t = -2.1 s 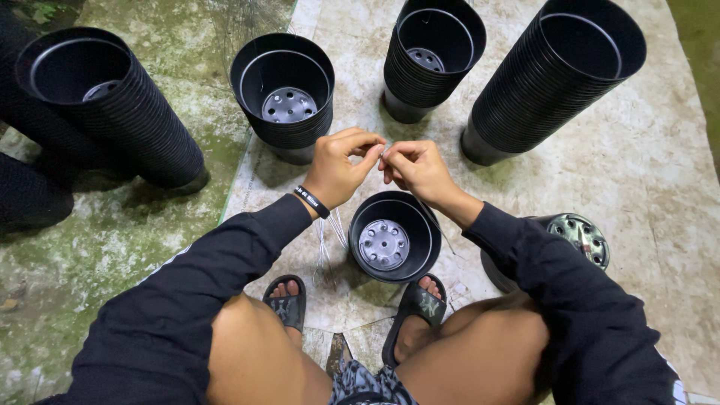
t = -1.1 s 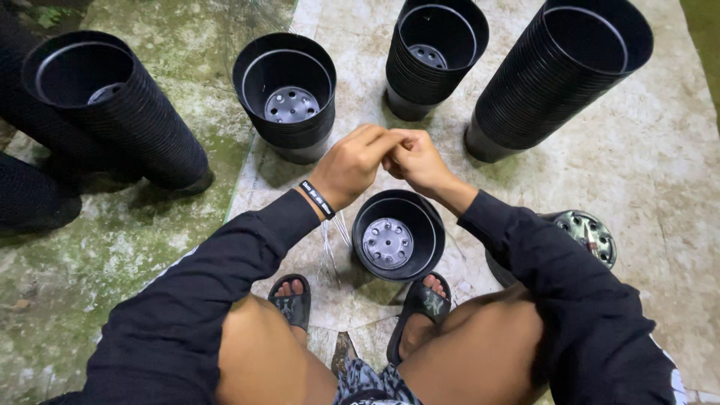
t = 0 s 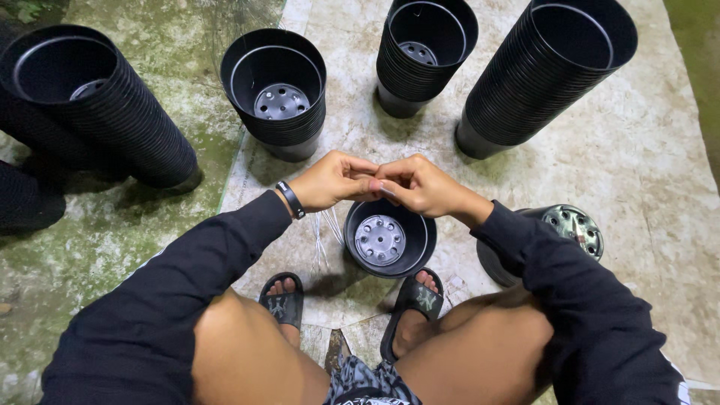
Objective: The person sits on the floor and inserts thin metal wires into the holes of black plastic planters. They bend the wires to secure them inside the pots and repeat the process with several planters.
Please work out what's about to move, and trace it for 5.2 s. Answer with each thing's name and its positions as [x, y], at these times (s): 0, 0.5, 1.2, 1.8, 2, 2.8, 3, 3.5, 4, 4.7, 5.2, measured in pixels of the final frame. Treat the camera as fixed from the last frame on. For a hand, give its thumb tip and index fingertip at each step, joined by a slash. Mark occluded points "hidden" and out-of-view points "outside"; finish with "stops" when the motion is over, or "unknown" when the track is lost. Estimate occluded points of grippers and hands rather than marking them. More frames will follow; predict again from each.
thin metal wire hanger: [380, 187] [380, 178] [405, 167] [395, 159] [400, 168] [398, 182] [399, 185] [397, 171] [411, 156] [375, 134] [369, 122]
left hand: [377, 184]/[391, 178] [373, 172]/[380, 169] [344, 186]/[344, 167] [393, 176]/[399, 174] [397, 181]/[401, 180] [394, 196]/[389, 199] [395, 199]/[390, 202] [386, 195]/[387, 188] [384, 203]/[388, 207] [373, 164]/[384, 158] [377, 162]/[378, 159]
right hand: [377, 187]/[378, 197] [379, 176]/[379, 168] [437, 169]/[438, 166] [405, 153]/[402, 149] [402, 159]/[400, 165] [400, 178]/[407, 188] [402, 181]/[408, 192] [406, 164]/[411, 167] [420, 145]/[422, 148] [377, 198]/[380, 203] [385, 181]/[388, 188]

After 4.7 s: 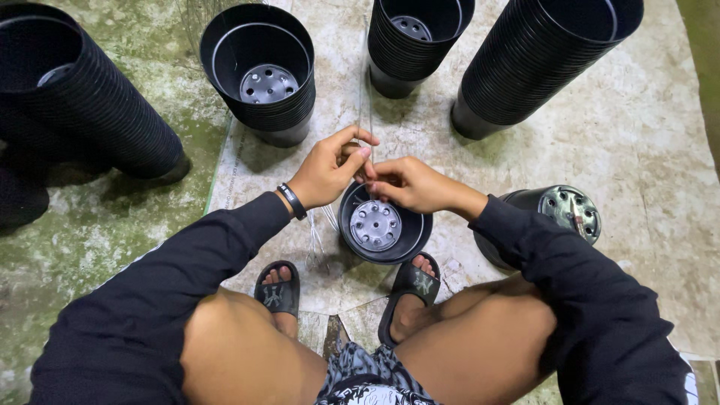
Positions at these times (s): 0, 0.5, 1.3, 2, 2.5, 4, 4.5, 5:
thin metal wire hanger: [366, 118] [358, 105] [363, 107] [370, 119] [376, 145] [380, 171] [380, 159] [379, 165]
left hand: [364, 151]/[375, 144] [369, 148]/[370, 145] [370, 157]/[367, 145] [376, 170]/[372, 159] [368, 145]/[368, 141] [372, 150]/[379, 144] [371, 149]/[375, 138] [372, 146]/[377, 138]
right hand: [369, 187]/[372, 192] [377, 169]/[381, 176] [381, 167]/[383, 168] [379, 167]/[381, 167] [381, 179]/[382, 184] [396, 167]/[395, 173] [394, 170]/[393, 177] [386, 169]/[383, 167]

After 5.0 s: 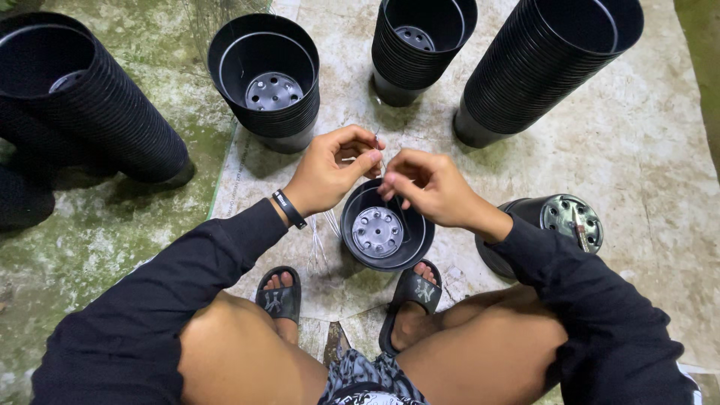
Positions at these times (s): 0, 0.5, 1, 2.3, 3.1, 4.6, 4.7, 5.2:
thin metal wire hanger: [382, 174] [376, 168] [376, 174] [388, 177] [386, 161] [295, 129] [294, 125] [388, 169]
left hand: [376, 156]/[381, 148] [374, 164]/[378, 158] [373, 170]/[373, 166] [382, 173]/[381, 169] [375, 158]/[380, 146] [274, 98]/[272, 109] [272, 95]/[271, 106] [379, 158]/[376, 145]
right hand: [389, 179]/[386, 177] [386, 188]/[387, 193] [388, 191]/[389, 196] [391, 163]/[394, 161] [386, 150]/[384, 142] [404, 203]/[413, 198] [404, 191]/[413, 188] [383, 162]/[380, 153]

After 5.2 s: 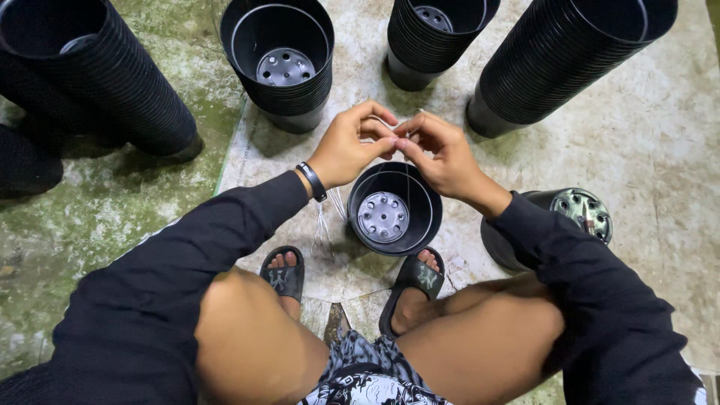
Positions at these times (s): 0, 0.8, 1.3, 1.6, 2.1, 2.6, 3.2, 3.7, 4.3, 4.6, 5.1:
black plastic planter: [394, 209] [394, 209] [394, 209] [394, 209] [394, 209] [398, 206] [400, 204] [419, 196] [418, 265] [396, 271] [393, 278]
thin metal wire hanger: [403, 152] [448, 129] [452, 121] [466, 123] [419, 78] [442, 67] [438, 62] [452, 59] [531, 105] [519, 90] [445, 84]
left hand: [394, 140]/[392, 126] [347, 159]/[338, 179] [355, 157]/[338, 151] [361, 160]/[359, 168] [350, 136]/[347, 144] [378, 180]/[373, 155] [356, 185]/[360, 174] [379, 180]/[377, 178] [306, 214]/[318, 189] [296, 230]/[300, 188] [315, 189]/[313, 179]
right hand: [398, 144]/[396, 134] [512, 85]/[507, 94] [517, 80]/[510, 92] [513, 91]/[503, 81] [454, 186]/[445, 186] [460, 159]/[460, 164] [438, 141]/[441, 141] [442, 136]/[443, 136] [501, 203]/[498, 200] [506, 254]/[498, 252] [516, 248]/[509, 249]

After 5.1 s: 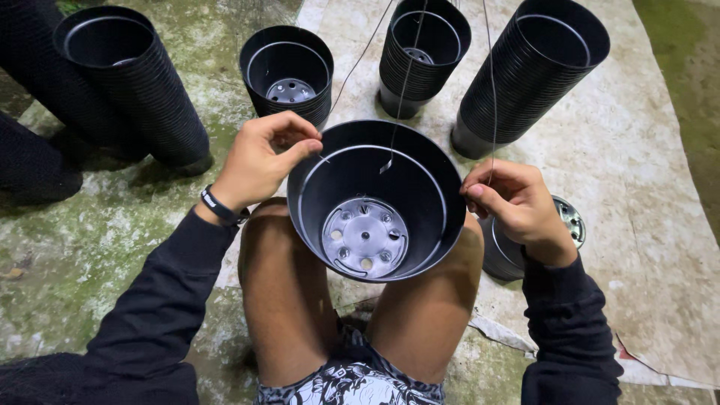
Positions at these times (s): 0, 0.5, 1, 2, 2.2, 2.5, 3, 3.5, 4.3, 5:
black plastic planter: [376, 202] [369, 205] [374, 213] [387, 214] [389, 213] [383, 213] [378, 212] [376, 213] [368, 220] [369, 217]
thin metal wire hanger: [411, 62] [420, 59] [383, 72] [371, 77] [375, 72] [389, 66] [409, 71] [413, 68] [394, 68] [409, 63]
left hand: [318, 143]/[316, 137] [304, 142]/[308, 143] [303, 148]/[305, 149] [312, 145]/[316, 145] [314, 145]/[317, 145] [314, 155]/[318, 156] [313, 160]/[314, 162] [313, 161]/[316, 163] [315, 156]/[315, 156] [314, 154]/[314, 153]
right hand: [472, 190]/[468, 193] [466, 192]/[461, 190] [457, 202]/[458, 197] [463, 214]/[458, 208] [467, 202]/[465, 195] [456, 181]/[455, 180] [461, 161]/[453, 157] [454, 163]/[450, 160] [418, 180]/[433, 167] [417, 167]/[434, 169]

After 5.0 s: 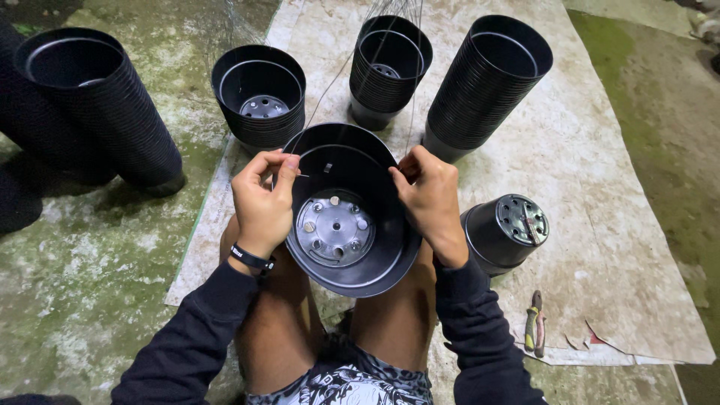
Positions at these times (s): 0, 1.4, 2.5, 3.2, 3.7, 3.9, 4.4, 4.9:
black plastic planter: [350, 210] [356, 193] [356, 207] [365, 198] [351, 203] [351, 206] [368, 198] [364, 190]
thin metal wire hanger: [377, 73] [333, 69] [333, 96] [340, 87] [331, 91] [331, 93] [347, 84] [330, 90]
left hand: [294, 159]/[293, 158] [265, 146]/[267, 144] [328, 173]/[325, 166] [321, 168]/[313, 162] [317, 166]/[313, 160] [319, 168]/[314, 162] [322, 168]/[315, 163] [324, 180]/[318, 164]
right hand: [391, 167]/[406, 167] [309, 242]/[307, 227] [398, 207]/[404, 195] [379, 211]/[384, 197] [384, 207]/[389, 194] [384, 208]/[390, 195] [377, 212]/[380, 201] [386, 215]/[390, 202]

